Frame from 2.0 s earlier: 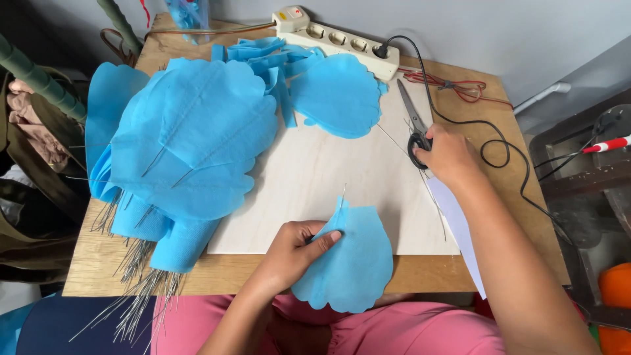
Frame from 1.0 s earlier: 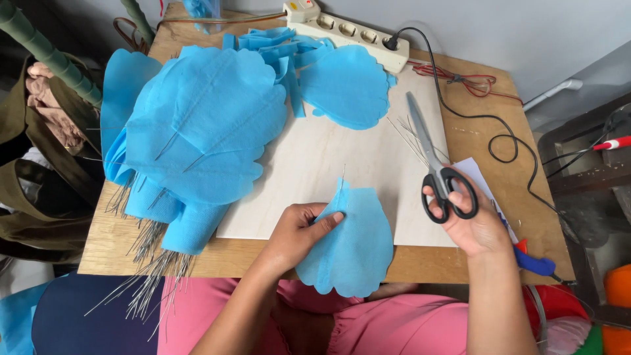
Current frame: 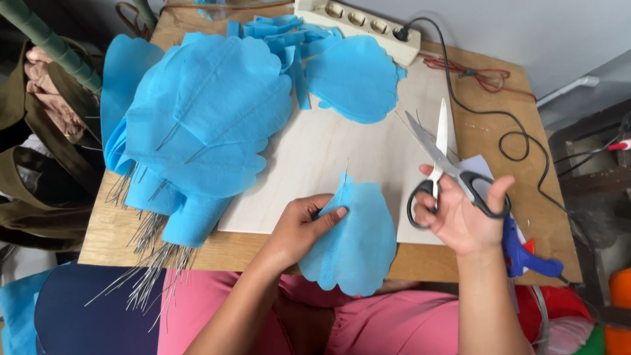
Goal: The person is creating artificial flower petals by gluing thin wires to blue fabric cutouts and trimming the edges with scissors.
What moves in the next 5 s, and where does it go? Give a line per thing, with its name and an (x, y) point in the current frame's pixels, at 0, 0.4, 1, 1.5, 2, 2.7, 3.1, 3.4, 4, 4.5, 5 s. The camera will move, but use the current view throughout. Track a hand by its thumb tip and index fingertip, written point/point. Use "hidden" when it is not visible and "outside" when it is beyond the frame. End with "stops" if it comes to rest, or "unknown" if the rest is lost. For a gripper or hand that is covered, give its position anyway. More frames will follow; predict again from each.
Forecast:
black-handled scissors: (444, 166) (435, 160) (492, 116) (487, 125) (556, 170) (452, 270) (436, 267) (434, 264) (430, 269) stops
blue fabric petal with wire: (352, 239) (378, 258) (393, 199) (391, 185) (396, 170) (397, 261) (387, 253) (388, 251) (395, 258) (398, 262) (399, 262)
left hand: (342, 218)/(350, 217) (386, 240)/(393, 234) (417, 172)/(413, 164) (416, 162)/(412, 151) (413, 137)/(400, 139) (395, 222)/(395, 226) (389, 230)/(392, 216) (388, 233)/(391, 218) (396, 237)/(398, 227) (399, 242)/(401, 231) (396, 242)/(402, 232)
right hand: (523, 182)/(424, 166) (494, 169)/(418, 167) (532, 119)/(477, 129) (520, 136)/(470, 136) outside/(519, 185) (455, 302)/(430, 258) (442, 311)/(429, 276) (437, 310)/(420, 270) (442, 319)/(420, 279) (447, 326)/(419, 287) (441, 322)/(422, 289)

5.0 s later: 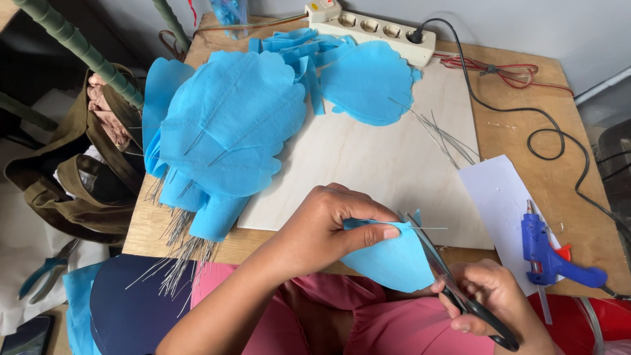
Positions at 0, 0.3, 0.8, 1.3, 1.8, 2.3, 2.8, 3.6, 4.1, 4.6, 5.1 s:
black-handled scissors: (444, 274) (445, 277) (447, 282) (445, 287) (445, 286) (444, 285) (445, 283) (440, 281) (442, 280) (449, 286) (453, 288)
blue fabric petal with wire: (392, 256) (398, 253) (403, 256) (403, 261) (401, 263) (401, 264) (400, 262) (388, 268) (385, 264) (368, 253) (370, 246)
left hand: (390, 236)/(397, 228) (392, 233)/(398, 221) (398, 237)/(403, 225) (398, 242)/(401, 231) (400, 243)/(401, 235) (399, 243)/(400, 234) (397, 240)/(400, 231) (396, 247)/(393, 238) (394, 243)/(390, 232) (389, 241)/(380, 231) (389, 236)/(379, 222)
right hand: (451, 326)/(435, 293) (459, 330)/(434, 292) (463, 337)/(432, 295) (456, 334)/(444, 310) (460, 335)/(441, 307) (457, 333)/(436, 302) (454, 327)/(436, 299) (466, 337)/(432, 297) (470, 336)/(431, 294) (466, 344)/(444, 300) (470, 338)/(445, 301)

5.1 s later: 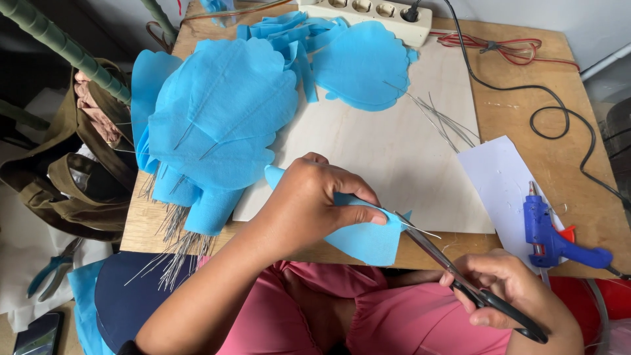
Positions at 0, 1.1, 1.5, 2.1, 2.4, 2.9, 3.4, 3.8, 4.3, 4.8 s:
black-handled scissors: (454, 273) (453, 265) (449, 260) (443, 241) (449, 239) (445, 241) (445, 241) (445, 242) (434, 200) (413, 186)
blue fabric petal with wire: (363, 235) (357, 223) (357, 222) (356, 210) (370, 215) (375, 212) (375, 214) (376, 215) (309, 221) (275, 242)
small blue fabric scrap: (407, 215) (407, 215) (407, 215) (407, 215) (407, 215) (407, 215) (407, 215) (407, 215) (407, 215) (371, 181)
left hand: (382, 224)/(372, 210) (382, 215)/(371, 202) (382, 213)/(372, 201) (380, 193)/(380, 180) (384, 185)/(387, 178) (386, 186)/(386, 179) (387, 187)/(389, 177) (384, 187)/(391, 173) (309, 182)/(316, 161) (262, 210)/(263, 192)
right hand: (471, 324)/(446, 286) (463, 313)/(451, 287) (466, 312)/(449, 282) (450, 284)/(441, 261) (463, 286)/(441, 259) (455, 291)/(440, 263) (453, 290)/(441, 263) (450, 288)/(442, 264) (442, 230)/(447, 203) (390, 188)/(388, 179)

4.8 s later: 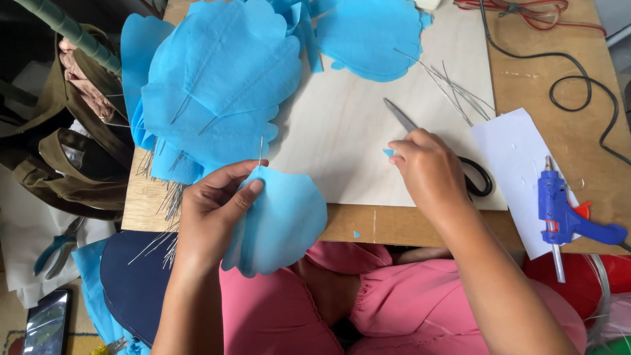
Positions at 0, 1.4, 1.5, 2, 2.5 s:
blue fabric petal with wire: (277, 219) (284, 220) (285, 222) (283, 223) (290, 222)
small blue fabric scrap: (388, 153) (353, 222) (353, 221) hidden hidden
left hand: (262, 185)/(262, 166) (269, 192)/(269, 178) (270, 192)/(269, 178) (275, 195)/(275, 181) (282, 199)/(284, 184)
right hand: (398, 160)/(396, 151) (372, 226)/(368, 229) (376, 226)/(367, 226) (361, 245)/(364, 231) (364, 223)/(360, 225)

